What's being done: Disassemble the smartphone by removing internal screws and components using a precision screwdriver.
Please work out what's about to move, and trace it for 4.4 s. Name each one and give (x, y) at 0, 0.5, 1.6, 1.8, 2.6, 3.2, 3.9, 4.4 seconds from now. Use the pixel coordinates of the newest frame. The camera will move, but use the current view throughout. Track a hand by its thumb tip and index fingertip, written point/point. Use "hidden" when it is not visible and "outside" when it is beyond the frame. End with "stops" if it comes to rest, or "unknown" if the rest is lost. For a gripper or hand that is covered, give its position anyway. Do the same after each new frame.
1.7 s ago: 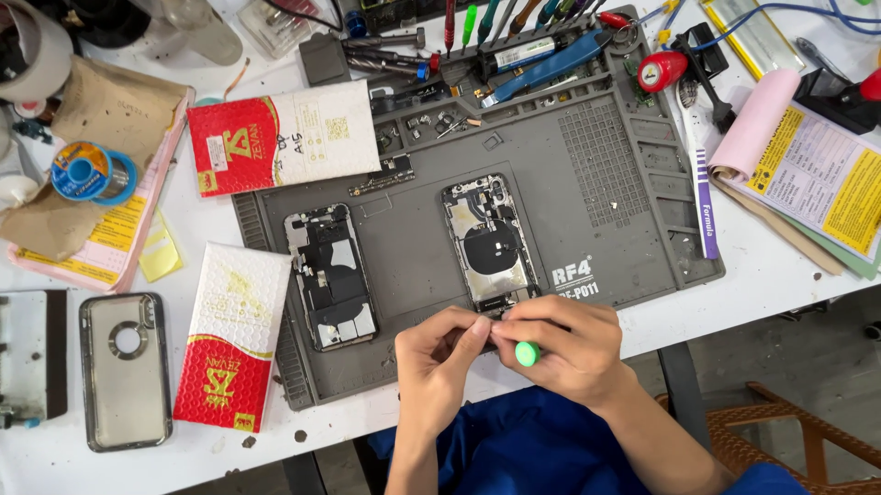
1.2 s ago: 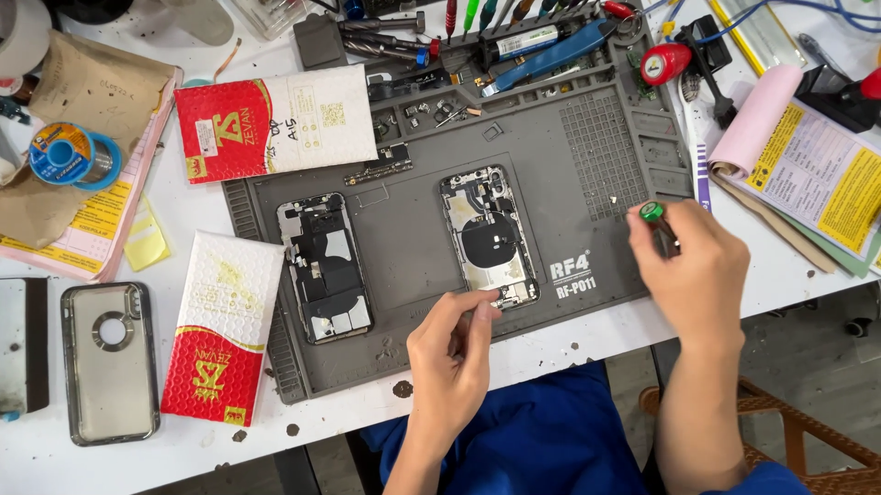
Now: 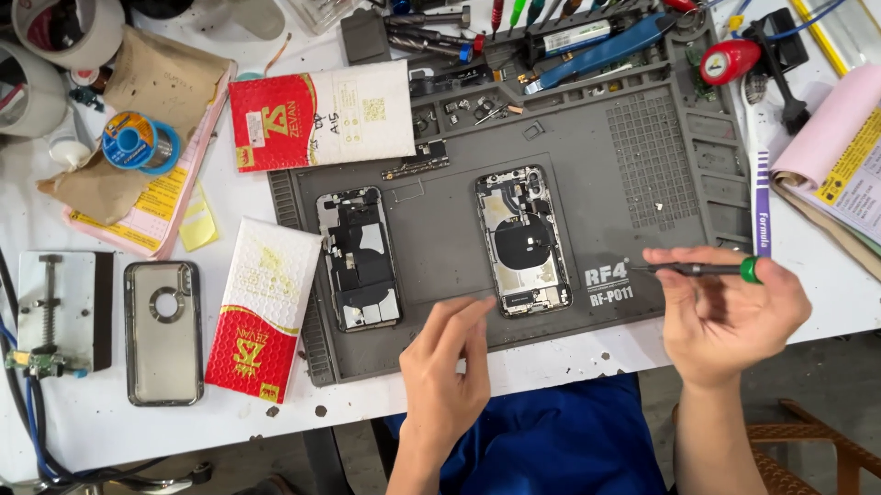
green-capped precision screwdriver: (695, 269) (598, 313) (637, 296) (639, 293) (631, 291) (618, 309) (627, 314) (626, 305)
left hand: (473, 320)/(492, 303) (501, 318)/(495, 289) (519, 311)/(507, 285) (535, 307)/(517, 282) (530, 304)/(516, 294) stops
right hand: (669, 264)/(760, 253) (567, 320)/(657, 306) (632, 295)/(690, 288) (635, 298)/(688, 290) (624, 292)/(678, 291) (604, 307)/(640, 318) (616, 319)/(636, 325) (606, 324)/(654, 304)

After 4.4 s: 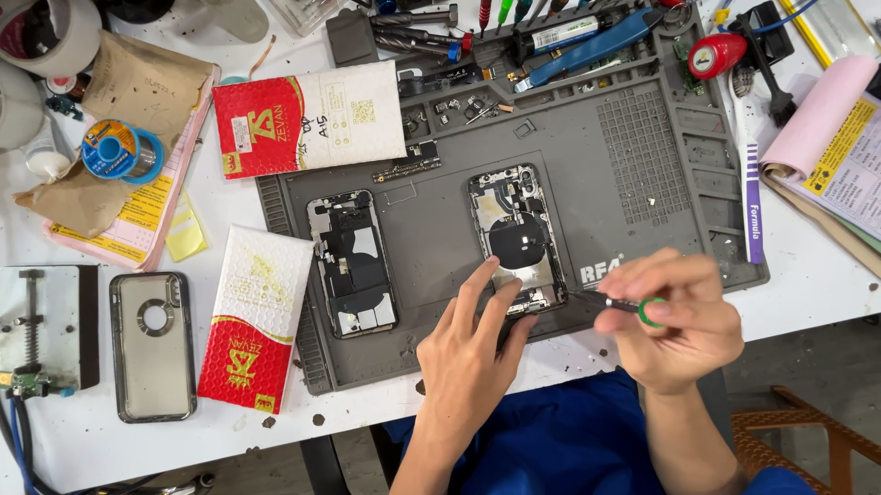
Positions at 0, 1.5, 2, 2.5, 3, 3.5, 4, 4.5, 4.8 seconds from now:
green-capped precision screwdriver: (626, 305) (636, 302) (630, 277) (623, 294) (588, 340) (543, 334) (511, 325) (726, 204) (719, 199)
left hand: (527, 307)/(517, 291) (527, 305)/(521, 297) (525, 307)/(520, 300) (530, 310)/(527, 314) (494, 320)/(509, 326) (494, 327)/(511, 339) (485, 322)/(517, 323) (465, 340)/(516, 301) (459, 348)/(513, 301)
right hand: (607, 325)/(655, 303) (611, 300)/(658, 300) (618, 284)/(683, 261) (598, 302)/(696, 272) (562, 344)/(564, 313) (511, 333)/(506, 327) (511, 313)/(510, 314) (695, 196)/(723, 210) (691, 189)/(713, 202)

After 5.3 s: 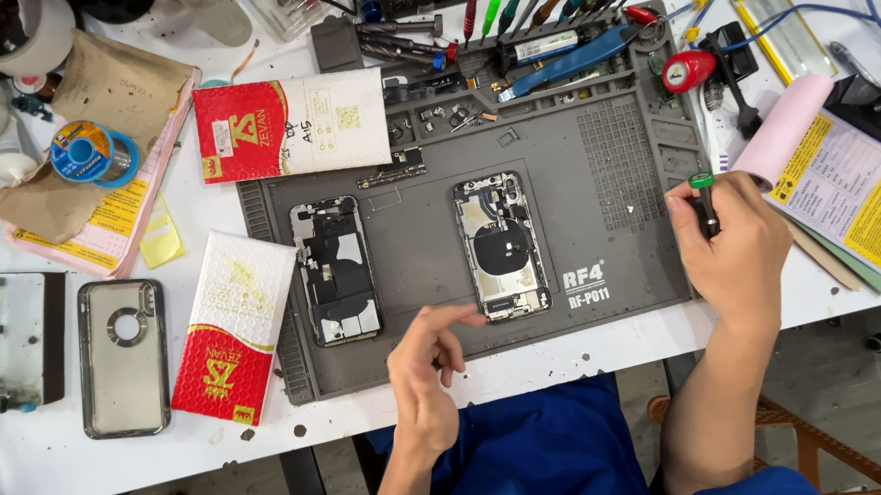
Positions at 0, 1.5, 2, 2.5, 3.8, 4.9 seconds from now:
green-capped precision screwdriver: (706, 203) (698, 207) (743, 267) (659, 278) (609, 340) (604, 315)
left hand: (417, 364)/(476, 316) (456, 337)/(478, 323) (459, 336)/(476, 329) (498, 334)/(494, 326) (514, 308)/(509, 295) (512, 307)/(507, 296)
right hand: (678, 194)/(685, 203) (680, 196)/(686, 207) (735, 263)/(699, 275) (627, 280)/(631, 268) (594, 343)/(606, 346) (608, 333)/(627, 325)

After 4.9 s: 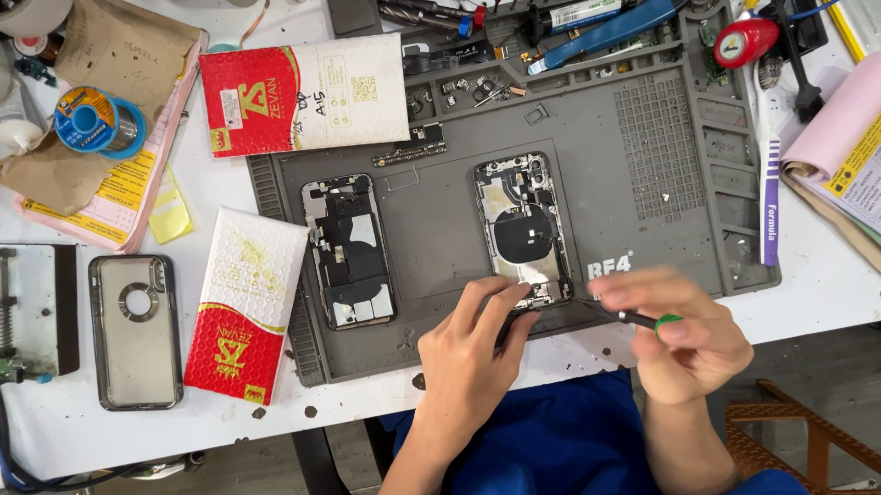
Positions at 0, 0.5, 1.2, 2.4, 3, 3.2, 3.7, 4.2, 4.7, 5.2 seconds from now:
green-capped precision screwdriver: (630, 318) (657, 322) (646, 292) (663, 291) (714, 321) (627, 343) (564, 337) (549, 329) (739, 229) (747, 232)
left hand: (529, 302)/(525, 291) (529, 301)/(526, 291) (529, 301)/(525, 292) (548, 313)/(529, 297) (515, 312)/(523, 310) (514, 321)/(527, 318) (513, 324)/(522, 340) (508, 319)/(529, 307) (498, 331)/(519, 294) (494, 320)/(515, 290)
right hand: (633, 337)/(657, 331) (629, 330)/(680, 329) (620, 297)/(718, 281) (619, 296)/(745, 270) (689, 307)/(759, 264) (572, 321)/(572, 320) (530, 328)/(529, 325) (533, 310)/(536, 310) (716, 214)/(714, 217) (720, 208)/(713, 210)

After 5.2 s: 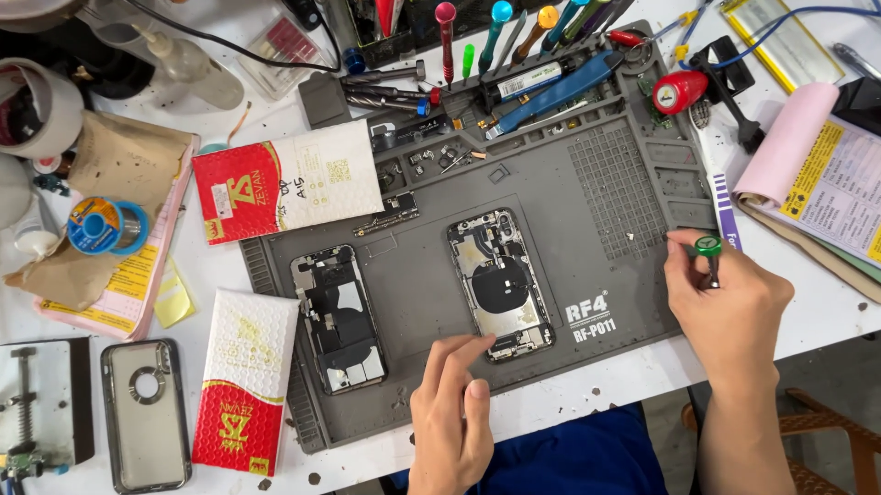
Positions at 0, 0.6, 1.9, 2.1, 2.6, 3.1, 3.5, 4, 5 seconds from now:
green-capped precision screwdriver: (712, 263) (784, 295) (631, 298) (649, 293) (585, 297) (579, 280) stops
left hand: (473, 378)/(495, 343) (469, 357)/(482, 343) (518, 361)/(494, 335) (515, 358)/(489, 346) (517, 356)/(497, 343) (518, 355)/(496, 337) (517, 357)/(499, 342) (513, 354)/(512, 346) (527, 344)/(520, 349)
right hand: (684, 242)/(677, 245) (780, 269)/(745, 258) (604, 303)/(693, 271) (618, 305)/(721, 255) (561, 315)/(627, 265) (555, 306)/(608, 237) (558, 305)/(613, 239) (556, 308)/(614, 243) (550, 309)/(605, 238)

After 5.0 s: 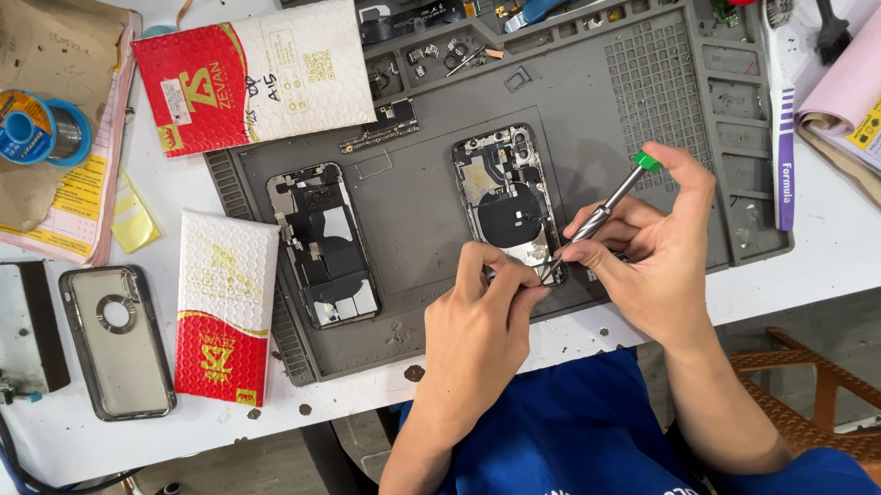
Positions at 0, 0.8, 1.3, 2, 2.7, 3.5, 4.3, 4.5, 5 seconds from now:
green-capped precision screwdriver: (600, 214) (653, 217) (610, 270) (604, 265) (581, 287) (552, 278) stops
small dark phone bracket: hidden hidden hidden (517, 289) (508, 302) (446, 312) (458, 299) (453, 300) (449, 296)
left hand: (535, 281)/(527, 287) (527, 281)/(525, 289) (527, 283)/(524, 287) (513, 299)/(509, 275) (488, 295)/(502, 289) (470, 291)/(463, 297) (468, 292)/(471, 285) (463, 290)/(469, 293) (456, 289)/(466, 291)
right hand: (565, 244)/(640, 161) (617, 226)/(731, 161) (560, 298)/(586, 219) (549, 290)/(574, 224) (522, 315)/(542, 247) (503, 295)/(511, 245) stops

